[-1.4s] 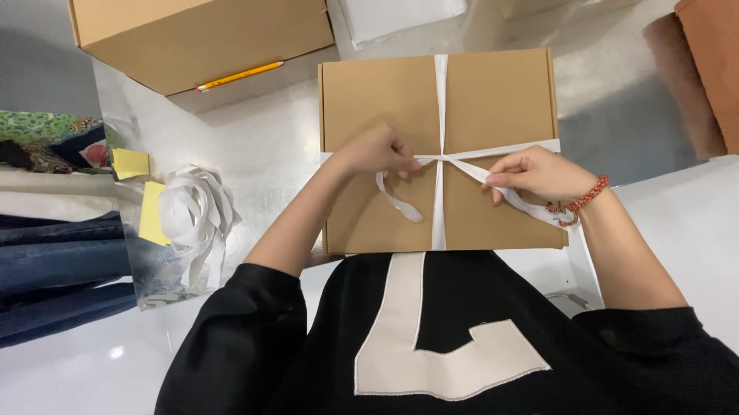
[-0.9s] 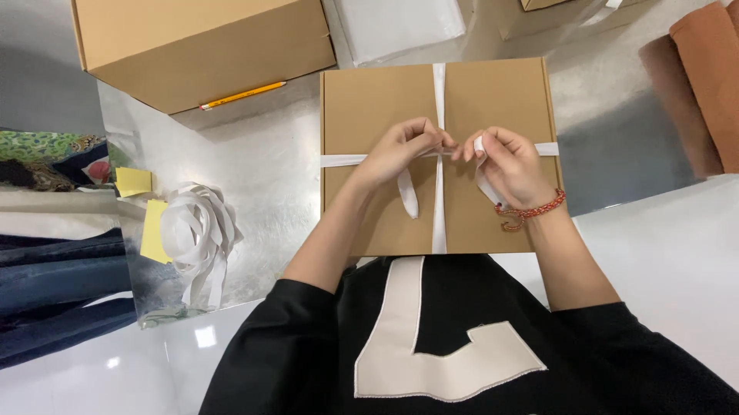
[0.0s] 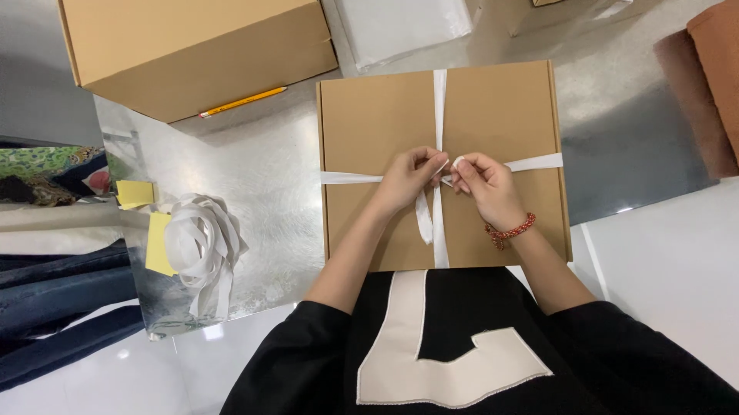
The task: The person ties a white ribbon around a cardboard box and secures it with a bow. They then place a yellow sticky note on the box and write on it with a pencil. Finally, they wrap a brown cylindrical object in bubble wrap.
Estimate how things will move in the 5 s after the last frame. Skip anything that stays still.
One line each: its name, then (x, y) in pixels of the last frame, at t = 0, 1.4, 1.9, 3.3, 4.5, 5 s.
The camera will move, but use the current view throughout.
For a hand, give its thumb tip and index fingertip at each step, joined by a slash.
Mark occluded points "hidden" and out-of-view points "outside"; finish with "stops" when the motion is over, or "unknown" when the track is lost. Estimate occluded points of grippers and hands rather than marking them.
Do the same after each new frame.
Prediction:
white ribbon: (443, 178) (444, 173) (446, 171) (461, 180) (443, 173) (444, 167)
left hand: (445, 156)/(448, 164) (458, 175)/(464, 163) (453, 171)/(457, 157) (447, 188)/(455, 180) (409, 191)/(411, 188) (483, 191)/(484, 187)
right hand: (459, 161)/(452, 170) (452, 173)/(442, 164) (454, 174)/(465, 157) (473, 176)/(473, 155) (487, 165)/(486, 162) (424, 145)/(427, 142)

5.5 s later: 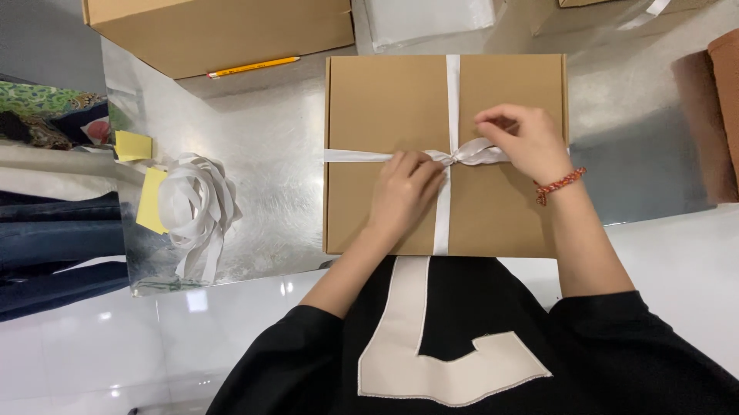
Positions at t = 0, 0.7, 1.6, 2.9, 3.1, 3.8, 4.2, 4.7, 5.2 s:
white ribbon: (449, 158) (450, 157) (462, 157) (447, 157) (447, 156) (453, 159) (451, 159) (447, 183) (447, 183)
yellow pencil: (254, 67) (254, 67) (254, 67) (254, 67) (254, 67) (254, 67) (254, 67) (254, 67) (247, 83)
left hand: (444, 177)/(442, 169) (431, 178)/(425, 174) (463, 171)/(463, 167) (437, 168)/(438, 163) (437, 167)/(439, 160) (444, 162)/(445, 160) (417, 175)/(416, 156) (293, 187)/(292, 181) (209, 218)/(204, 212)
right hand: (478, 129)/(476, 121) (491, 167)/(493, 157) (493, 140)/(500, 124) (452, 164)/(444, 155) (453, 166)/(451, 150) (462, 181)/(466, 180) (462, 165)/(469, 163) (309, 113)/(302, 94) (272, 94)/(263, 77)

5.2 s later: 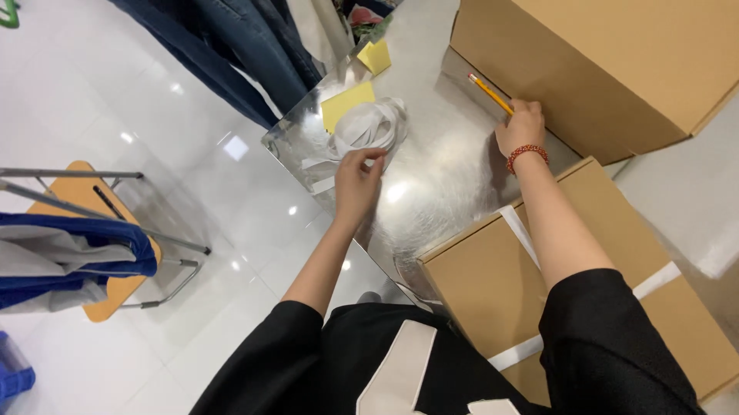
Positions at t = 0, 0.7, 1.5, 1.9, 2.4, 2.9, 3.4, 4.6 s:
yellow pencil: (497, 98) (456, 116) (458, 114) (457, 114) (463, 113) (540, 141) (726, 308) (716, 306)
yellow sticky note: (348, 105) (360, 88) (366, 87) (364, 90) (347, 85) (526, 101) (674, 308) (651, 320)
left hand: (381, 160)/(383, 152) (347, 105)/(334, 107) (354, 99)/(342, 105) (348, 102)/(342, 106) (336, 97)/(330, 86) (516, 148)/(541, 132) (686, 304)/(709, 297) (677, 303)/(670, 286)
right hand: (503, 125)/(511, 107) (473, 127)/(471, 121) (474, 127)/(471, 120) (473, 127)/(471, 121) (471, 125)/(474, 118) (531, 133)/(525, 132) (703, 306)/(687, 322) (702, 308)/(703, 321)

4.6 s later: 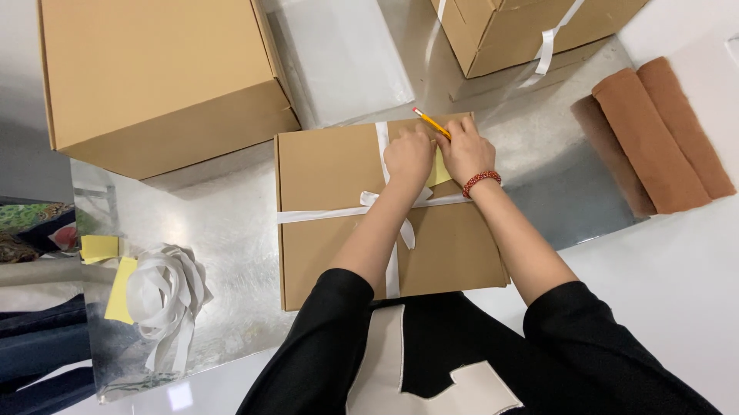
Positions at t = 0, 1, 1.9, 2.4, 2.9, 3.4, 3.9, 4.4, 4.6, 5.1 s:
yellow pencil: (436, 127) (445, 108) (463, 136) (438, 122) (444, 125) (446, 126) (448, 124) (454, 117) stops
yellow sticky note: (438, 167) (437, 161) (414, 171) stops
left hand: (432, 144)/(419, 141) (429, 146)/(410, 117) (409, 163)/(382, 123) (405, 162)/(374, 125) (408, 161)/(378, 125) (407, 159)/(379, 124) (407, 159)/(385, 125) stops
right hand: (435, 135)/(448, 137) (441, 119)/(454, 117) (413, 113)/(417, 127) (398, 128)/(409, 147) (407, 124)/(414, 147) (411, 120)/(417, 145) (415, 119)/(419, 145) (418, 117)/(423, 141) (419, 116)/(423, 142) (423, 114)/(426, 139)

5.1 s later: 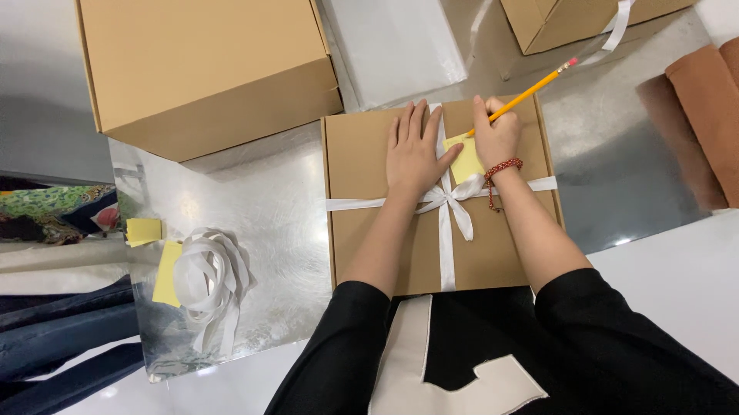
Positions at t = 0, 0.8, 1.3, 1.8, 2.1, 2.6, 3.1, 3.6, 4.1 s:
yellow pencil: (521, 98) (524, 97) (539, 91) (534, 91) (538, 91) (548, 97) (548, 92) (554, 94) (554, 94)
right hand: (480, 97)/(481, 124) (483, 97)/(485, 124) (493, 94)/(492, 120) (491, 95)/(493, 121) (493, 93)/(495, 121) (501, 92)/(499, 119) (504, 92)/(501, 118) (509, 91)/(505, 117) (511, 93)/(506, 116)

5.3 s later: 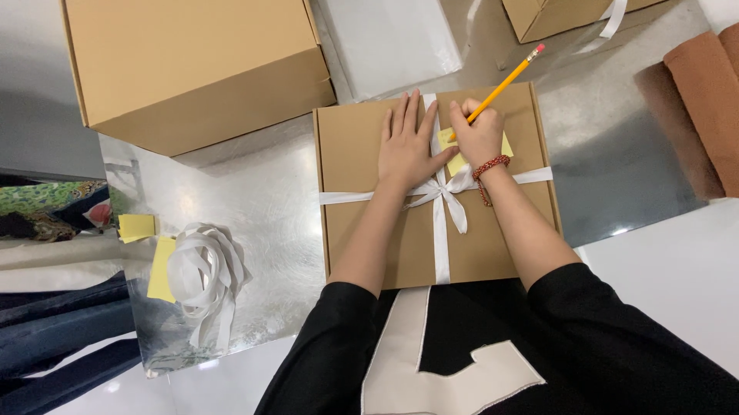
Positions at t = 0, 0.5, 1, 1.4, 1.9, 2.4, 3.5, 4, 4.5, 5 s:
yellow pencil: (497, 92) (501, 91) (504, 90) (508, 91) (555, 109) (520, 141) (498, 127) stops
left hand: (458, 150)/(436, 104) (459, 150)/(435, 105) (460, 150)/(436, 105) (459, 150)/(436, 105) (460, 150)/(436, 104) (459, 150)/(436, 105) (441, 135)/(419, 96) (434, 135)/(422, 140) (429, 136)/(423, 139) (438, 137)/(429, 137)
right hand: (451, 104)/(458, 128) (457, 101)/(462, 125) (459, 100)/(465, 124) (461, 100)/(467, 124) (504, 77)/(490, 90) (496, 114)/(499, 108) (484, 114)/(512, 99) (498, 110)/(513, 99) stops

